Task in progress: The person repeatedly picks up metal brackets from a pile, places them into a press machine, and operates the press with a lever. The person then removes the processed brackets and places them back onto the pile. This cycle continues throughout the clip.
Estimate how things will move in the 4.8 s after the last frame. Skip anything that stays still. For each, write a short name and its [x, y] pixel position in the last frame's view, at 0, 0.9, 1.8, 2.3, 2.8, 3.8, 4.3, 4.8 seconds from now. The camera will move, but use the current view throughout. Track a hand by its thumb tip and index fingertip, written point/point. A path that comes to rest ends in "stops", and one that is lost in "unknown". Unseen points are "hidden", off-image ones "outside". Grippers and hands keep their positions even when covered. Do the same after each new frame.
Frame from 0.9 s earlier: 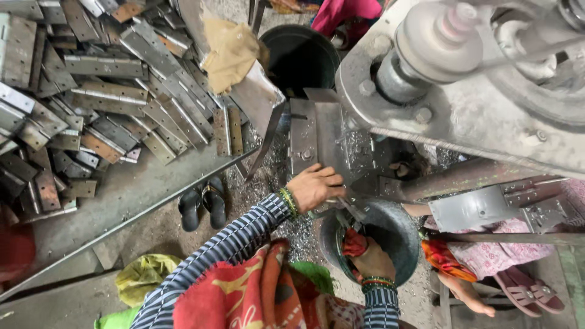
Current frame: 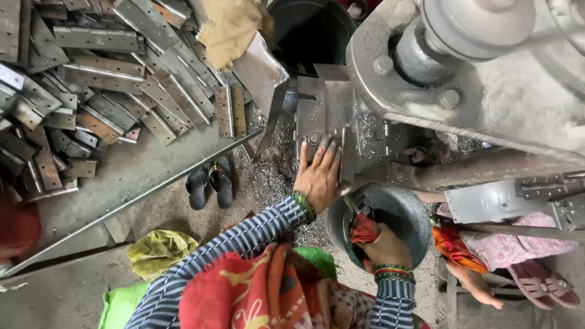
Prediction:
steel hinge bracket: [345, 157] [337, 124] [337, 99] [338, 89] hidden hidden hidden hidden
brownish steel hinge bracket: [230, 111] [230, 111] [230, 111] [230, 111] [230, 111] [240, 134] [333, 153] [342, 152]
press lever with red cloth-wrapped handle: [364, 228] [350, 234] [356, 233] [357, 232] [354, 231] [353, 231] [352, 230] [363, 228]
left hand: [347, 187]/[338, 151] [339, 160]/[334, 132] [343, 132]/[335, 99] [341, 144]/[336, 118] [254, 136]/[249, 127] [224, 132]/[230, 127] [316, 162]/[336, 153] [344, 180]/[339, 146]
right hand: [361, 241]/[373, 241] [344, 233]/[355, 229] [350, 235]/[363, 229] [354, 234]/[365, 228] [349, 237]/[359, 230] [353, 242]/[360, 227] [351, 236]/[362, 225] [363, 239]/[372, 230]

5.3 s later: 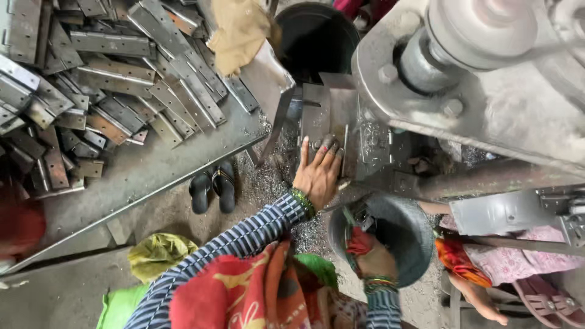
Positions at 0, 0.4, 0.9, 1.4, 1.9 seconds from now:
brownish steel hinge bracket: [344, 148] [340, 133] [341, 136] [343, 122] [339, 110]
left hand: [347, 183]/[340, 149] [343, 166]/[338, 137] [332, 175]/[337, 145] [347, 156]/[339, 126] [341, 140]/[339, 110]

